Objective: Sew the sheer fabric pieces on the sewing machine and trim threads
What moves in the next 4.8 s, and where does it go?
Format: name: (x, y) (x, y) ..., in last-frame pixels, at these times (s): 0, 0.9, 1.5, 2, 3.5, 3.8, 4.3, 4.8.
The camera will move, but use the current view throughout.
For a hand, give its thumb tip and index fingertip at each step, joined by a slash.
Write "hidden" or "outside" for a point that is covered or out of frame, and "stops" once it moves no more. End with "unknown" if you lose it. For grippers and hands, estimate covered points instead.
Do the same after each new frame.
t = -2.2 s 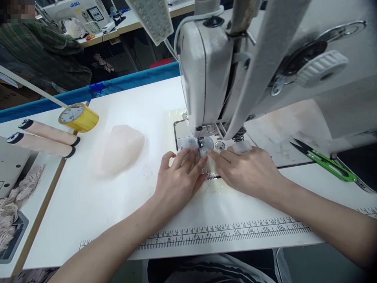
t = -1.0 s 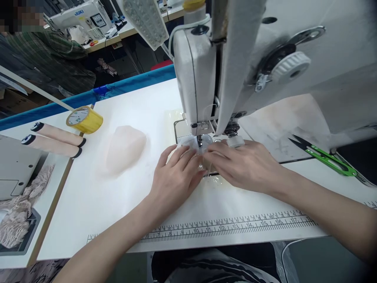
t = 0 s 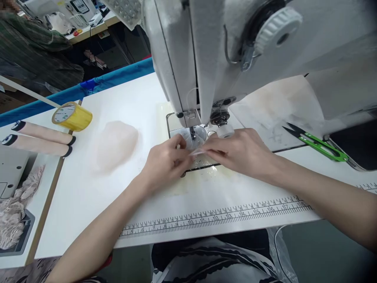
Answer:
left hand: (193, 155)/(193, 158) (189, 154)/(198, 145) (189, 157)/(196, 149) (189, 154)/(196, 146) (197, 160)/(191, 138) (183, 151)/(186, 146) (178, 147)/(192, 143) (182, 154)/(197, 146)
right hand: (206, 145)/(204, 150) (210, 142)/(203, 147) (204, 149)/(199, 143) (203, 147)/(198, 141) (208, 141)/(202, 139) (210, 147)/(201, 153) (205, 157)/(197, 151) (208, 143)/(200, 136)

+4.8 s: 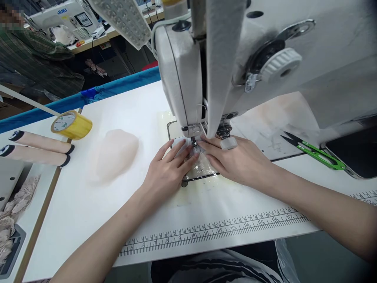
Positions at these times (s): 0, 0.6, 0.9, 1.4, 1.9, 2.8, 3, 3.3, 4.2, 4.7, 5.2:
sheer pale pink fabric piece: (198, 154) (198, 154) (197, 152) (195, 153) (196, 151) (195, 150) (195, 149) (194, 149) (193, 147) (192, 177) (184, 209)
left hand: (184, 163)/(199, 155) (189, 164)/(200, 154) (187, 164)/(199, 154) (190, 159)/(194, 156) (194, 169)/(198, 159) (194, 165)/(197, 153) (193, 163)/(197, 150) (194, 161)/(193, 144) (193, 161)/(188, 140) (183, 168)/(185, 176) (169, 231)/(168, 208)
right hand: (209, 152)/(202, 145) (208, 150)/(202, 145) (207, 156)/(201, 147) (207, 155)/(205, 161) (210, 156)/(206, 164) (202, 160)/(200, 157) (201, 162)/(200, 158) (201, 160)/(199, 153) (206, 154)/(198, 145) (208, 185)/(196, 173) (186, 183)/(177, 199)

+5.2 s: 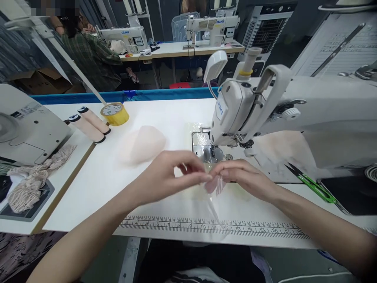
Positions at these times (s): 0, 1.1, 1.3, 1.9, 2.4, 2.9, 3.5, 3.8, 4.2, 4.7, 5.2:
sheer pale pink fabric piece: (216, 187) (145, 144) stops
sheer pale pink fabric piece: hidden hidden hidden (274, 149) (236, 192) (215, 178) (220, 170) (220, 173) (218, 175) (209, 186) (216, 197)
left hand: (211, 191)/(207, 181) (138, 129)/(140, 124) (134, 126)/(137, 123) (232, 191)/(236, 189) (243, 197)/(235, 194) (216, 171)/(214, 174) (224, 188)/(217, 183) (219, 188)/(213, 193) (213, 174)/(215, 183) (198, 154)/(200, 167) (216, 175)/(210, 174)
right hand: (217, 171)/(208, 182) (158, 146)/(154, 132) (168, 151)/(159, 135) (276, 154)/(264, 155) (246, 187)/(244, 195) (215, 174)/(220, 177) (217, 162)/(224, 167) (222, 161)/(222, 170) (228, 176)/(211, 166) (217, 175)/(217, 180) (219, 177)/(220, 181)

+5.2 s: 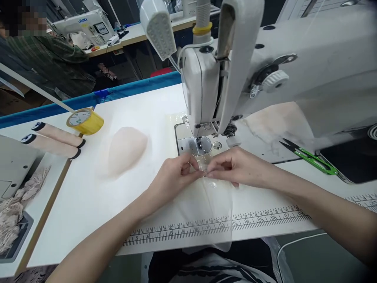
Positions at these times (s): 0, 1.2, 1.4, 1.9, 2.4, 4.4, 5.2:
sheer pale pink fabric piece: (205, 197) (205, 190) (204, 190) (204, 190) (204, 192) (200, 193) (209, 175)
left hand: (203, 171)/(195, 171) (198, 167)/(199, 169) (199, 167)/(200, 169) (199, 168)/(199, 169) (201, 170)/(198, 170) (205, 187)/(199, 187) (207, 178)/(209, 164)
right hand: (205, 174)/(209, 177) (211, 170)/(204, 170) (212, 169)/(204, 168) (211, 169)/(205, 168) (211, 172)/(202, 172) (207, 189)/(204, 189) (208, 151)/(209, 154)

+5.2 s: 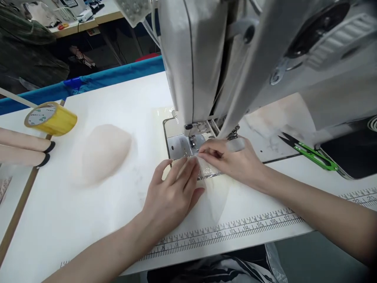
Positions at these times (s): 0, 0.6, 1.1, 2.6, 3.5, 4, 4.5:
sheer pale pink fabric piece: (204, 179) (202, 173) (202, 167) (199, 164) (204, 167) (199, 163) (196, 158)
left hand: (202, 184)/(203, 167) (200, 176)/(200, 158) (200, 173)/(198, 155) (176, 168)/(191, 171) (196, 185)/(205, 175) (192, 178)/(201, 163) (189, 162)/(196, 151)
right hand: (201, 152)/(203, 154) (209, 155)/(205, 153) (212, 151)/(203, 147) (214, 165)/(207, 166) (216, 167)/(210, 174) (214, 161)/(204, 166) (207, 154)/(200, 155)

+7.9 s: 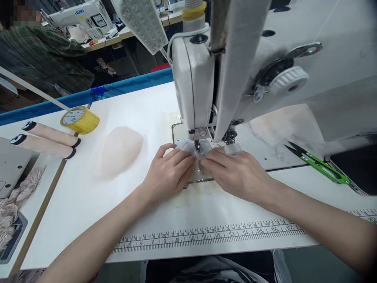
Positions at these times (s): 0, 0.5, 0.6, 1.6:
left hand: (191, 162)/(199, 159) (200, 172)/(202, 156) (202, 174)/(202, 155) (199, 183)/(198, 175)
right hand: (216, 161)/(206, 165) (217, 156)/(204, 150) (216, 156)/(204, 149) (211, 179)/(207, 167)

